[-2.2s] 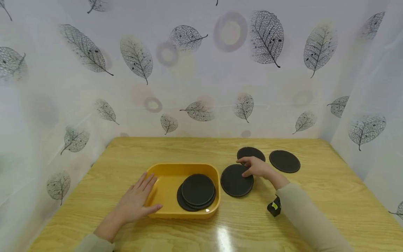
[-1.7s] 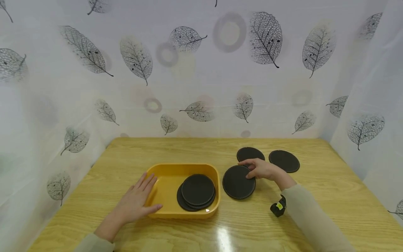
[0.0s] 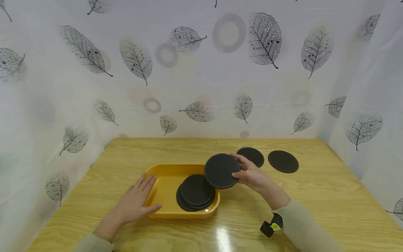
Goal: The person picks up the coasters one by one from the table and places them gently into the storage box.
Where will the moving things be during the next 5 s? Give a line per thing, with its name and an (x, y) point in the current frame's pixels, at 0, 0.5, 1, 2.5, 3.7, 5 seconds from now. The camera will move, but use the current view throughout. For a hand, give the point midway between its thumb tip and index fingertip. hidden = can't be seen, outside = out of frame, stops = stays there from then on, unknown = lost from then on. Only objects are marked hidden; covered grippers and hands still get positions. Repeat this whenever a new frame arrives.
round black coaster: (222, 171) (202, 175) (198, 177) (190, 189) stops
right hand: (231, 164) (211, 166) (206, 166) (239, 166) (272, 157) (287, 144)

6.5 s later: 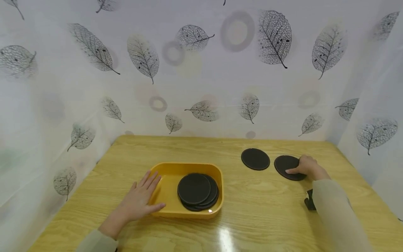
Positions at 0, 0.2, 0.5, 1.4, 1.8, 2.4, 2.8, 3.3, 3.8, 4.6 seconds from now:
round black coaster: (290, 167) (291, 167) (289, 167) (285, 176) (275, 172) (241, 173) (215, 176) (205, 177) (201, 180) (196, 187)
right hand: (294, 167) (294, 166) (293, 163) (291, 167) (282, 163) (249, 165) (223, 165) (213, 166) (211, 169) (229, 168)

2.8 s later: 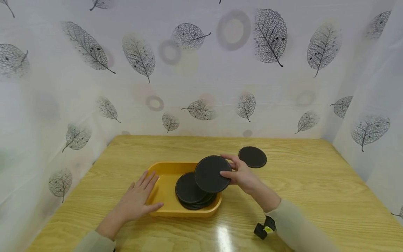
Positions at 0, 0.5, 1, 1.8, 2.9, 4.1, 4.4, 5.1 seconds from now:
round black coaster: (213, 174) (203, 176) (199, 179) (194, 186) stops
right hand: (221, 164) (210, 165) (208, 167) (226, 167) (249, 160) (265, 142) (264, 145) (257, 153)

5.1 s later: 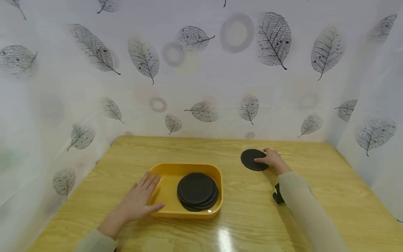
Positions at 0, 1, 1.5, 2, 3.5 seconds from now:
round black coaster: (255, 160) (256, 165) (255, 169) (258, 169) hidden
right hand: (260, 155) (261, 164) (259, 169) (262, 161) unknown

